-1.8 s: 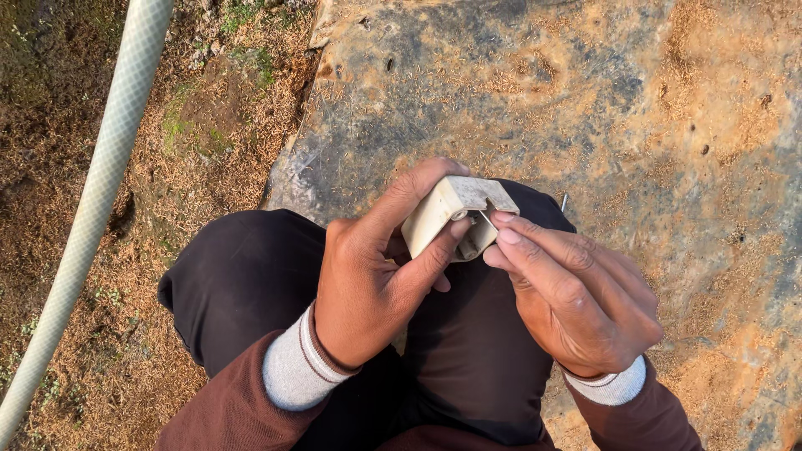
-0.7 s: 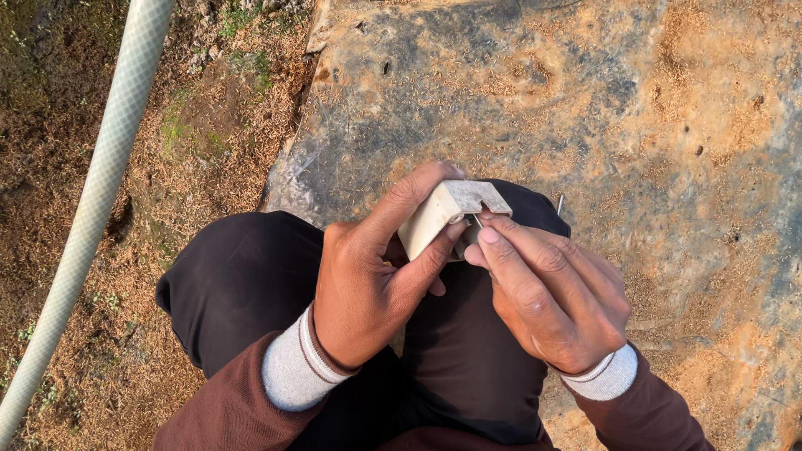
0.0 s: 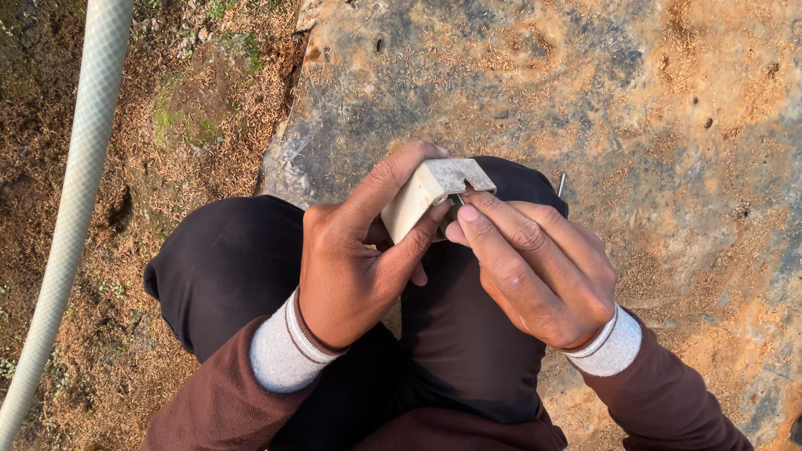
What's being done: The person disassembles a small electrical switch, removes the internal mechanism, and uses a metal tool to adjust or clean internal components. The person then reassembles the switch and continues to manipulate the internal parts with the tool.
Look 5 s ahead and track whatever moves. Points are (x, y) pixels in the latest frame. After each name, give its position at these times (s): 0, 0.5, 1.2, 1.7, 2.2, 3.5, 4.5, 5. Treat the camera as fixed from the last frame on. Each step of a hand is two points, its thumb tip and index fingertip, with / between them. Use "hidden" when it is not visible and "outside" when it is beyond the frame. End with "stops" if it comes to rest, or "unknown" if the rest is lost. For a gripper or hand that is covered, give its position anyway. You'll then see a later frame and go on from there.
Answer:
white plastic switch housing: (434, 197) (429, 188) (431, 183) (450, 189) (460, 188) (398, 224) (419, 159) (423, 160)
thin metal pick tool: (462, 203) (459, 192) (474, 182) (495, 188) (515, 212) hidden hidden hidden
black and cream switch mechanism: hidden hidden hidden hidden hidden (456, 176) (610, 187) (612, 188)
left hand: (443, 215)/(432, 147) (440, 202)/(430, 131) (440, 193)/(429, 124) (453, 202)/(437, 127) (442, 195)/(449, 121) (420, 211)/(457, 145) (446, 148)/(433, 137) (582, 272)/(589, 171)
right hand: (472, 224)/(470, 210) (457, 218)/(464, 200) (471, 198)/(491, 181) (490, 207)/(509, 188) (532, 229)/(565, 212) (474, 226)/(428, 160) (588, 204)/(588, 179) (649, 203)/(602, 180)

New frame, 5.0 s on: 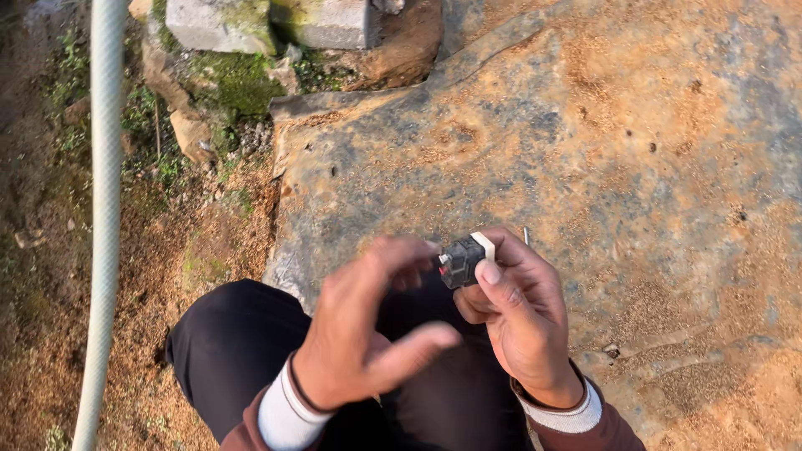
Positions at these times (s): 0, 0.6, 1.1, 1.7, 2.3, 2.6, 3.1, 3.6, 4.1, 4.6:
white plastic switch housing: (385, 256) (366, 264) stops
thin metal pick tool: hidden hidden hidden hidden hidden hidden hidden (415, 263) (375, 315) (372, 310)
black and cream switch mechanism: (465, 259) (392, 307) (387, 306) (379, 297) (355, 282) (361, 285) (357, 290) (345, 289) (342, 289) (353, 297)
left hand: (443, 334)/(418, 258) (385, 350)/(349, 297) (383, 337)/(348, 290) (376, 327)/(346, 277) (336, 308)/(325, 278) (357, 323)/(314, 270) (360, 322)/(311, 285) (353, 317)/(315, 283) (345, 314)/(316, 260) (339, 309)/(338, 280)
right hand: (489, 266)/(462, 254) (415, 300)/(404, 294) (411, 297)/(396, 293) (409, 268)/(387, 289) (371, 299)/(371, 257) (392, 286)/(370, 262) (402, 280)/(372, 257) (437, 302)/(427, 271) (394, 328)/(398, 302) (389, 325)/(398, 297)

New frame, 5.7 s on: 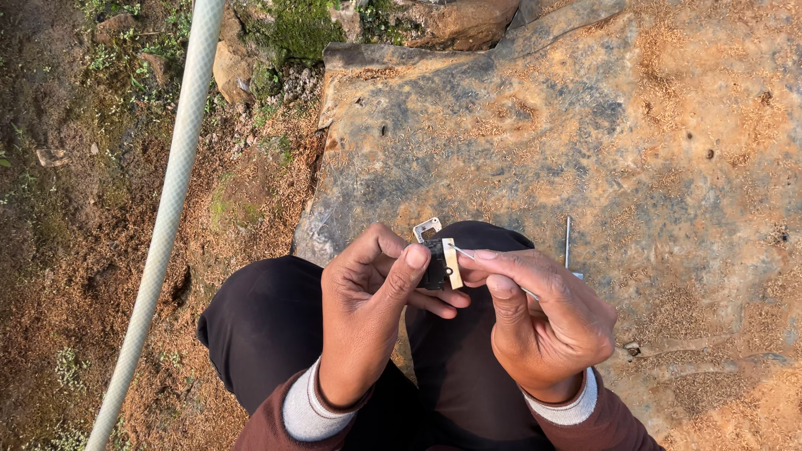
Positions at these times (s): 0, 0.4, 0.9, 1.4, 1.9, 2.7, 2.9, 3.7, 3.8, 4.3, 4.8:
thin metal pick tool: (470, 256) (454, 246) (464, 251) (429, 257) (441, 260) (451, 286) (453, 277) (448, 283) (452, 283) (444, 296) (446, 295)
black and cream switch mechanism: (439, 264) (425, 263) (420, 263) (407, 238) (413, 252) (429, 276) (426, 267) (419, 273) (421, 281) (411, 274) (406, 272)
left hand: (415, 249)/(415, 269) (384, 249)/(440, 227) (403, 258)/(439, 219) (414, 266)/(400, 193) (438, 281)/(395, 234) (454, 311)/(416, 242) (446, 306)/(420, 229) (442, 293)/(408, 237) (445, 303)/(414, 243) (428, 307)/(401, 249) (402, 301)/(404, 254)
right hand: (491, 265)/(491, 247) (466, 264)/(469, 244) (484, 272)/(487, 248) (443, 277)/(448, 252) (465, 278)/(467, 255) (487, 295)/(480, 278) (493, 288)/(485, 272) (465, 286)/(472, 273) (477, 264)/(475, 263) (466, 321)/(466, 289) (467, 320)/(470, 292)

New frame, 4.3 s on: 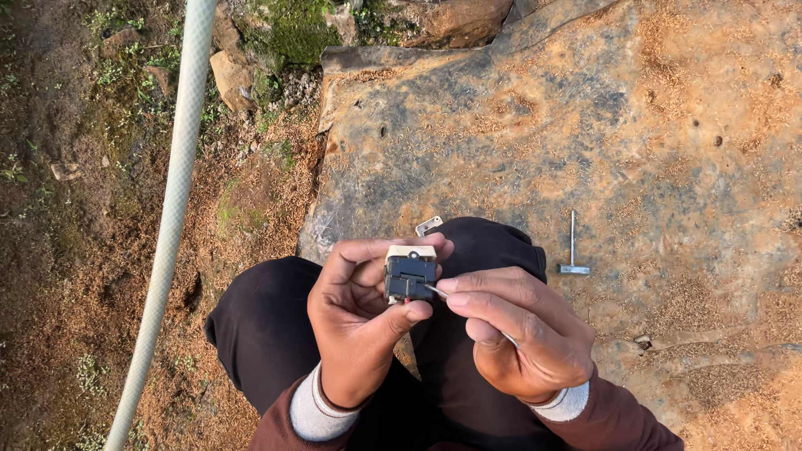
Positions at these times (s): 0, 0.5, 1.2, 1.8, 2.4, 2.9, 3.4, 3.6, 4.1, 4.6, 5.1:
thin metal pick tool: (441, 293) (443, 292) (431, 288) (433, 286) (433, 278) (442, 272) (429, 278) (436, 275) (431, 270) (432, 277) (428, 270)
left hand: (426, 305)/(400, 248) (400, 299)/(403, 253) (373, 264)/(436, 239) (385, 272)/(435, 233) (423, 302)/(401, 247) (431, 299)/(391, 231) (432, 298)/(388, 234) (434, 295)/(390, 231) (434, 292)/(393, 221) (427, 285)/(387, 229) (435, 291)/(393, 241)
right hand: (463, 317)/(463, 287) (464, 316)/(467, 289) (447, 307)/(452, 281) (451, 305)/(456, 281) (446, 278)/(453, 265) (451, 267)/(452, 257) (438, 279)/(442, 261) (447, 273)/(452, 257) (440, 268)/(450, 254) (446, 276)/(448, 268) (442, 268)/(439, 256)

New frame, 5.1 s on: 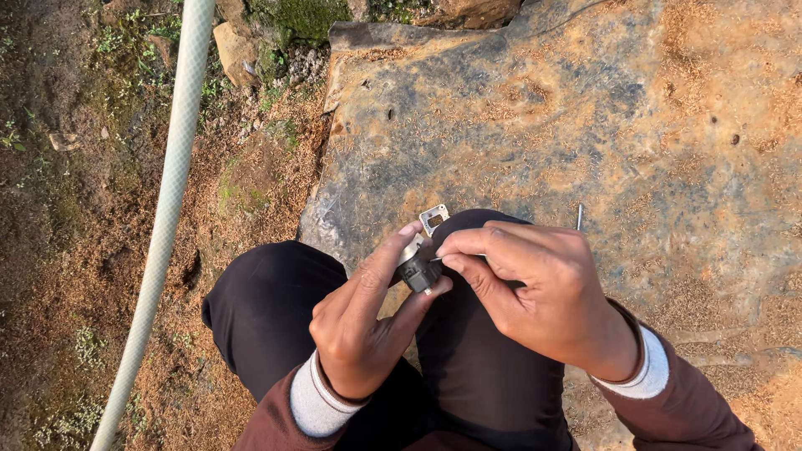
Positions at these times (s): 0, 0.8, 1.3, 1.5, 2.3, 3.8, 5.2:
thin metal pick tool: (436, 259) (453, 272) (451, 272) (452, 277) (450, 271) hidden hidden
black and cream switch mechanism: (417, 266) (428, 267) (415, 274) (410, 267) (422, 269) (446, 262) (460, 269)
left hand: (441, 280)/(401, 227) (439, 276)/(423, 231) (455, 292)/(443, 248) (445, 284)/(443, 242) (419, 311)/(443, 230) (453, 295)/(443, 240) (460, 291)/(463, 251)
right hand: (451, 258)/(449, 245) (466, 267)/(473, 259) (464, 269)/(470, 260) (464, 272)/(471, 261) (465, 270)/(469, 259) (552, 250)/(578, 219) (467, 279)/(486, 262)

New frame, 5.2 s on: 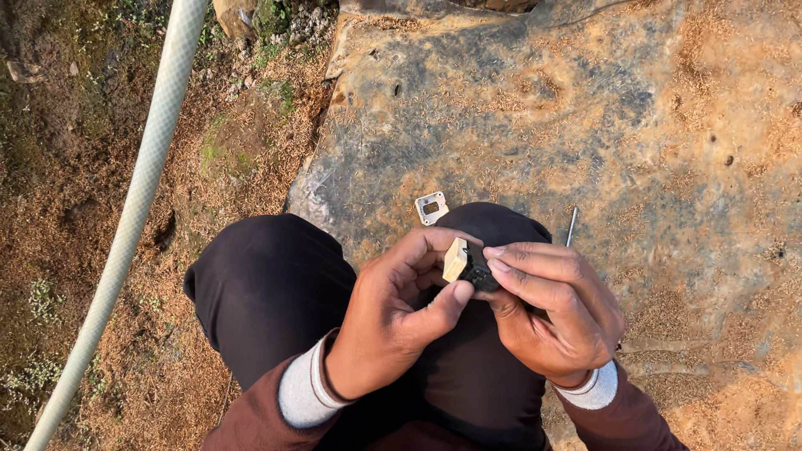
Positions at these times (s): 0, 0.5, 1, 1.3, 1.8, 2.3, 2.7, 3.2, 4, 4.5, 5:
black and cream switch mechanism: (469, 264) (474, 261) (466, 256) (464, 261) (468, 268) (476, 287) (472, 290) (471, 274) (486, 271) (482, 281) (485, 285)
left hand: (467, 287)/(473, 245) (472, 289)/(462, 243) (459, 277)/(460, 208) (448, 277)/(466, 221) (466, 303)/(458, 230) (475, 319)/(464, 250) (471, 322)/(454, 258) (473, 302)/(460, 235) (462, 297)/(476, 259) (461, 299)/(467, 263) (462, 297)/(469, 262)
right hand: (475, 275)/(499, 261) (497, 264)/(514, 231) (491, 269)/(504, 234) (478, 284)/(500, 234) (476, 289)/(489, 227) (480, 311)/(495, 250) (478, 311)/(489, 252) (481, 299)/(484, 241) (480, 297)/(483, 245) (474, 311)/(480, 256) (474, 312)/(484, 268)

